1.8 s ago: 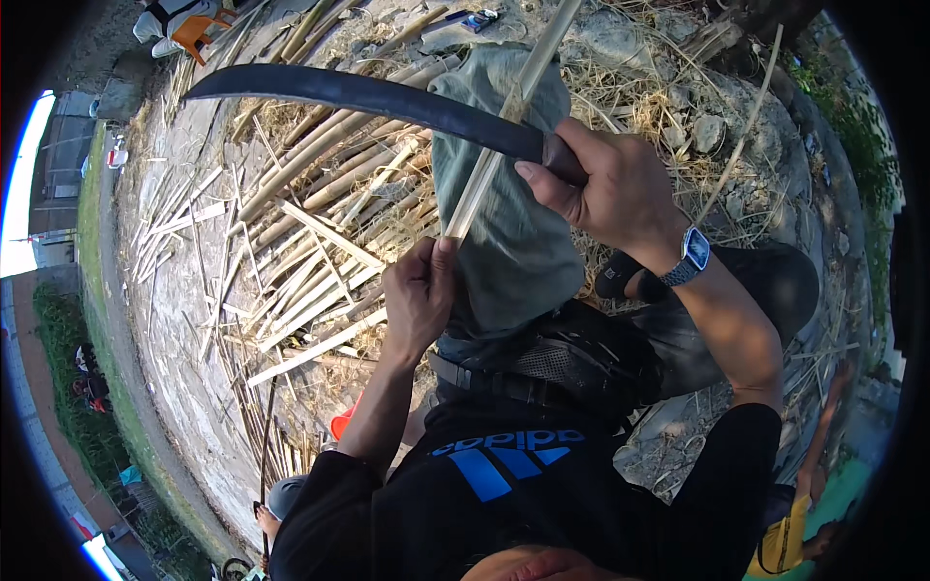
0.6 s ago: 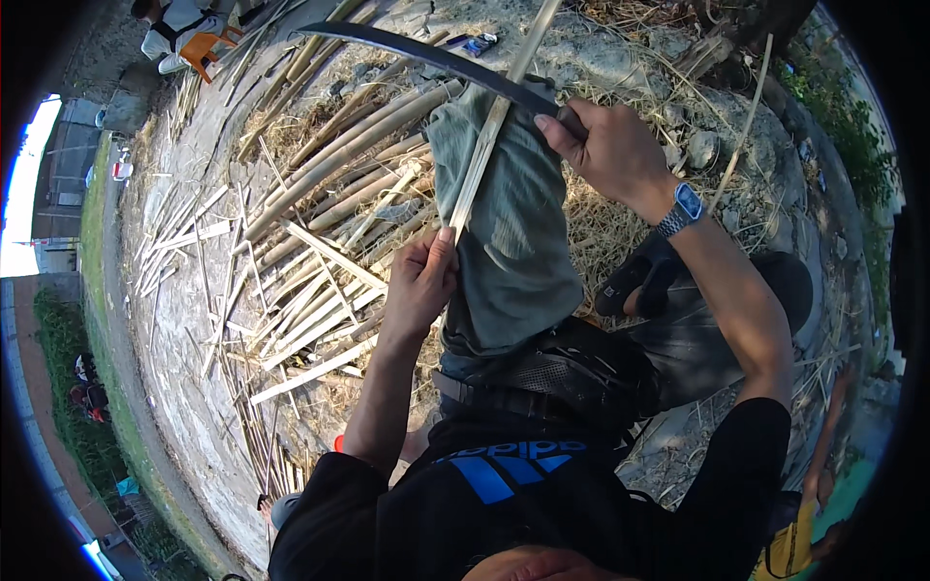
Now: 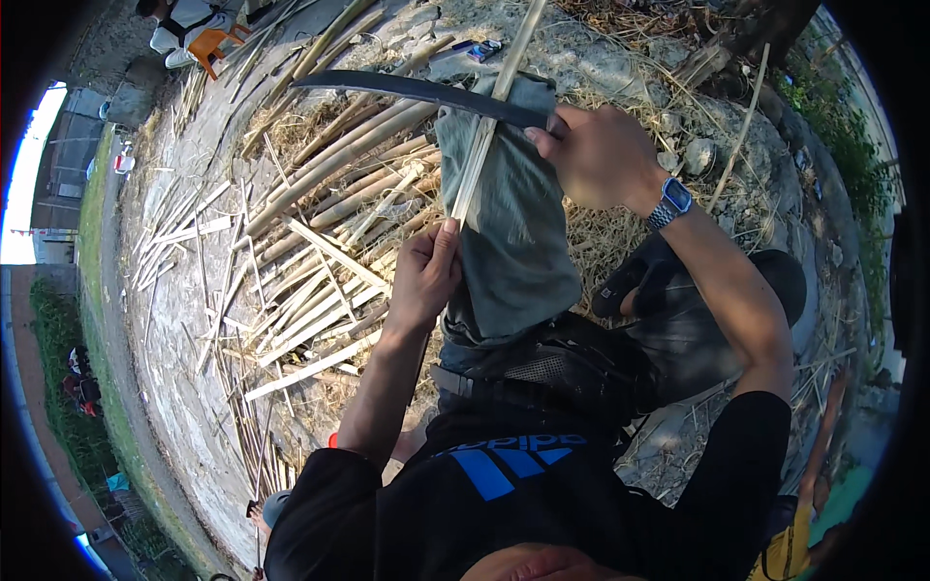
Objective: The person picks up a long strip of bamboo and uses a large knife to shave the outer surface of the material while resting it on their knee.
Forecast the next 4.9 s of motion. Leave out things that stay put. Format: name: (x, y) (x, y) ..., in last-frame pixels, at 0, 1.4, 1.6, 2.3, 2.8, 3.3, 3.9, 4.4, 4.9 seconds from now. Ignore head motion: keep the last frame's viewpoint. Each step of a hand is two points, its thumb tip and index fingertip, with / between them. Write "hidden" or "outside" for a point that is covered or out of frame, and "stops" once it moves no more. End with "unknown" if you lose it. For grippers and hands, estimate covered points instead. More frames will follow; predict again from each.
large curved knife: (458, 97) (568, 53) (483, 106) (706, 32) (597, 82) (608, 90) (646, 89) (566, 103) (633, 75)
long bamboo strip: (490, 121) (507, 140) (515, 137) (521, 128) (527, 139) (517, 151) (483, 111) (489, 116) (498, 120)
left hand: (450, 220)/(459, 261) (444, 238)/(437, 251) (459, 217)/(449, 236) (437, 226)/(432, 228) (445, 220)/(431, 208) (407, 234)/(393, 236) (394, 178)/(377, 175) (409, 174)/(394, 173) (421, 184)/(403, 188)
right hand: (530, 147)/(565, 143) (606, 110)/(629, 135) (558, 153)/(593, 158) (711, 71)/(711, 112) (634, 150)/(636, 173) (647, 147)/(644, 176) (646, 122)/(636, 157) (599, 135)/(600, 171) (623, 119)/(620, 160)

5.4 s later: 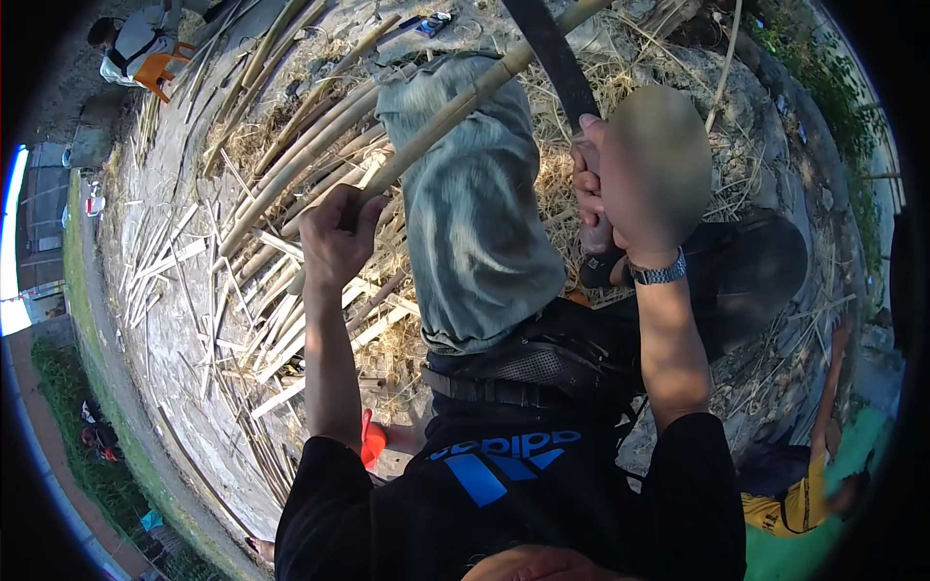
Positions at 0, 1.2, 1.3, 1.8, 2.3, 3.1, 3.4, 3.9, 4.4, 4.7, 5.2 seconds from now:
large curved knife: (555, 58) (561, 63) (596, 53) (551, 60) (488, 75) (568, 47) (543, 58) (487, 95) (576, 32) (533, 85) (543, 123)
long bamboo strip: (465, 103) (481, 107) (485, 104) (476, 108) (450, 107) (481, 101) (478, 106) (471, 112) (338, 77) (348, 96) (122, 238)
left hand: (383, 190)/(367, 195) (397, 193)/(377, 202) (396, 194)/(376, 203) (382, 193)/(369, 199) (372, 194)/(365, 202) (393, 202)/(381, 223) (399, 205)/(385, 229) (405, 203)/(389, 229) (327, 196)/(336, 214) (333, 217)/(336, 234) (202, 253)/(222, 245)
right hand: (586, 112)/(586, 162) (583, 136)/(576, 195) (621, 118)/(607, 171) (591, 132)/(590, 175) (570, 132)/(575, 178) (578, 118)/(576, 161) (580, 127)/(580, 171) (544, 183)/(553, 237) (642, 104)/(661, 92) (579, 124)/(588, 113) (586, 147)/(592, 126)

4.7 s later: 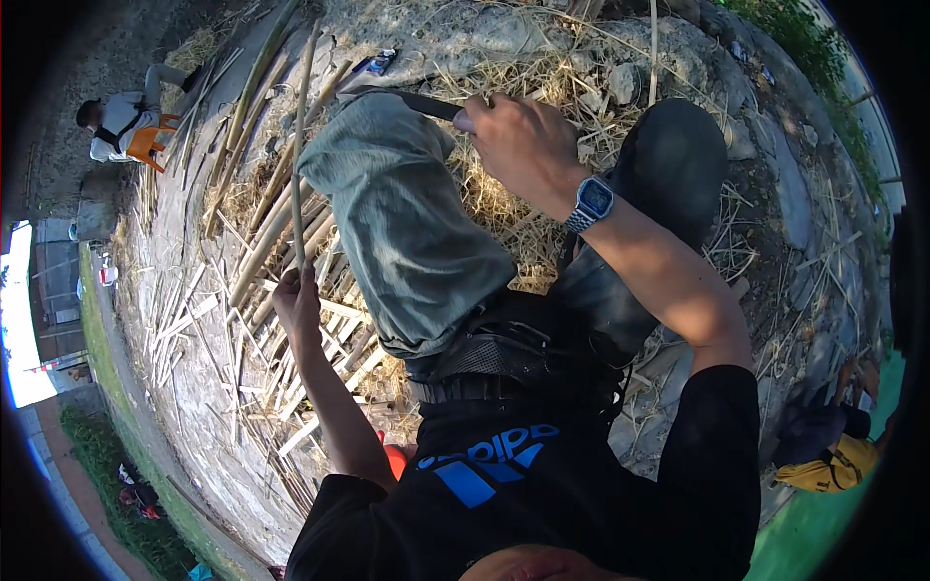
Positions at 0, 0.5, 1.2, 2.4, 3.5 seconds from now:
large curved knife: (424, 105) (447, 134) (528, 12) (597, 21) (623, 98)
long bamboo strip: (298, 153) (135, 291) (296, 231) (361, 220) (356, 226)
left hand: (305, 256)/(312, 271) (198, 297)/(214, 290) (314, 216)/(326, 192) (312, 257)/(297, 241) (343, 244)/(330, 241)
right hand: (476, 125)/(482, 112) (492, 144)/(494, 123) (511, 90)/(530, 109) (579, 97)/(592, 85) (612, 76)/(601, 68)

